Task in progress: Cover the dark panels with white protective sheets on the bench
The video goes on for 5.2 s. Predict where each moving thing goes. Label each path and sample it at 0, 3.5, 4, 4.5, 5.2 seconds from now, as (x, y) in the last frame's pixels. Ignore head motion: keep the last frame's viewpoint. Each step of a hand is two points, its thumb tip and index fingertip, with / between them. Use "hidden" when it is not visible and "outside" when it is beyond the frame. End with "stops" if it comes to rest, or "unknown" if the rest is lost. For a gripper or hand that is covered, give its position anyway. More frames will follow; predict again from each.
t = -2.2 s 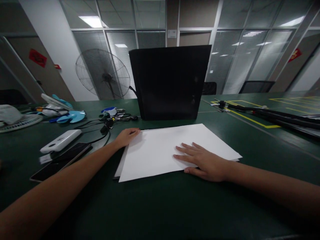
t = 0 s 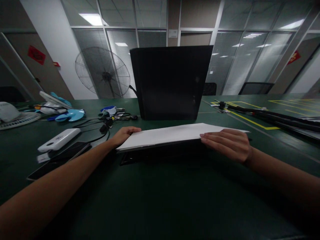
dark glossy display panel: (178, 143) (175, 163) stops
opaque white sheet: (178, 135) (253, 133) (253, 133) (256, 131) (260, 133)
translucent white film sheet: hidden (198, 120) (207, 121) (212, 113) (182, 144)
left hand: (137, 136)/(142, 132) (136, 137)/(139, 132) (143, 136)/(145, 132) stops
right hand: (210, 147)/(202, 143) (202, 130)/(201, 125) (214, 129)/(219, 132) (217, 122)/(223, 125) (192, 172)/(177, 161)

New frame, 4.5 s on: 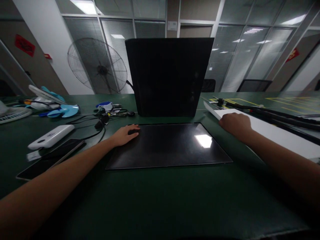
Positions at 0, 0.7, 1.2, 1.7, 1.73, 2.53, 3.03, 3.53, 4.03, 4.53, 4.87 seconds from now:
opaque white sheet: (260, 130) (266, 132) (266, 132) (267, 131) (267, 131) (268, 134) stops
translucent white film sheet: (213, 111) (181, 144) (174, 145) (172, 144) stops
translucent white film sheet: hidden hidden hidden hidden hidden (216, 119) (219, 113) (221, 128) (187, 140) (171, 147) (172, 147)
translucent white film sheet: hidden hidden hidden hidden hidden hidden hidden (224, 129) (196, 138) (179, 146) (179, 149)
left hand: (139, 134)/(140, 130) (140, 134)/(141, 127) (137, 134)/(141, 129) (137, 134)/(140, 131) (137, 134)/(140, 131) (136, 134)/(140, 131) (136, 135)/(139, 129) (136, 134)/(138, 127) (137, 129)/(139, 127) (131, 121)/(137, 126) (130, 120)/(137, 125)
right hand: (218, 120)/(224, 124) (191, 176)/(174, 163) (218, 126)/(220, 120) (229, 124)/(232, 126) (230, 124)/(233, 125) (221, 126)/(225, 123) (231, 120)/(231, 120) (210, 129)/(202, 122) (193, 161)/(182, 155) (192, 163)/(182, 158) (190, 166)/(186, 163)

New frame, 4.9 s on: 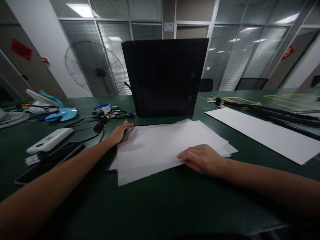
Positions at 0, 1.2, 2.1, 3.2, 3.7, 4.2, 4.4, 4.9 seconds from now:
translucent white film sheet: (173, 148) hidden (225, 131) (225, 131) (225, 132) (220, 132) stops
left hand: (127, 121)/(134, 126) (134, 132)/(133, 128) stops

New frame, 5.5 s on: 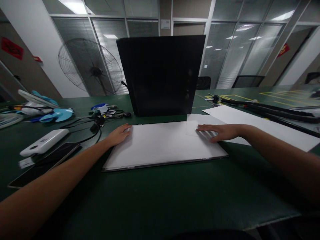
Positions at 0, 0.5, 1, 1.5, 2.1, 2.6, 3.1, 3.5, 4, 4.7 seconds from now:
opaque white sheet: (253, 124) (253, 124) (253, 124) (253, 124) (253, 124) (253, 124) (253, 124) (253, 124) (253, 124) (260, 131)
translucent white film sheet: (218, 129) (218, 128) (216, 127) (209, 131) (178, 143) (169, 147) (165, 144) stops
right hand: (211, 141)/(198, 129) (206, 141)/(197, 126) (200, 137)/(195, 125) (199, 132)/(197, 131) (187, 140)/(186, 133) (181, 155)/(178, 144) (185, 166)/(172, 148) (184, 165)/(171, 149) (200, 126)/(197, 117) (227, 122)/(226, 122)

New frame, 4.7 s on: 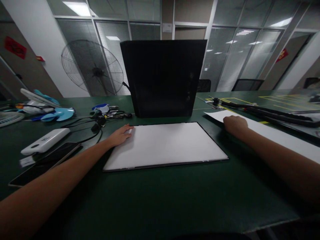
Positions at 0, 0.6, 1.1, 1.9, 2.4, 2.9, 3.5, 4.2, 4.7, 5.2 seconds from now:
dark glossy display panel: (166, 165) (166, 165) (166, 165) (166, 165) (166, 165) (166, 165) (166, 165) (166, 165) (169, 148) (175, 133)
opaque white sheet: (260, 133) (225, 143) (181, 143) (171, 144) (169, 144) (170, 144) (167, 143) (169, 144) (170, 135) (175, 127)
right hand: (227, 124)/(226, 125) (202, 151)/(196, 149) (186, 167)/(170, 163) (197, 131)/(206, 134) (195, 135)/(205, 139) (195, 135)/(201, 134) (190, 146)/(185, 134) (189, 165)/(180, 162) (199, 150)/(190, 149) (204, 134)/(198, 129)

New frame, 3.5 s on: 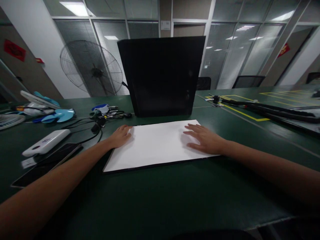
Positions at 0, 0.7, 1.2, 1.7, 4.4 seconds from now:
dark glossy display panel: (166, 163) (166, 163) (168, 148) (173, 132) (198, 143)
opaque white sheet: (165, 143) (166, 144) (166, 135) (171, 126) (251, 123)
right hand: (188, 146)/(183, 133) (186, 165)/(178, 162) (196, 150)/(187, 149) (202, 133)/(196, 128) (246, 162)/(221, 152)

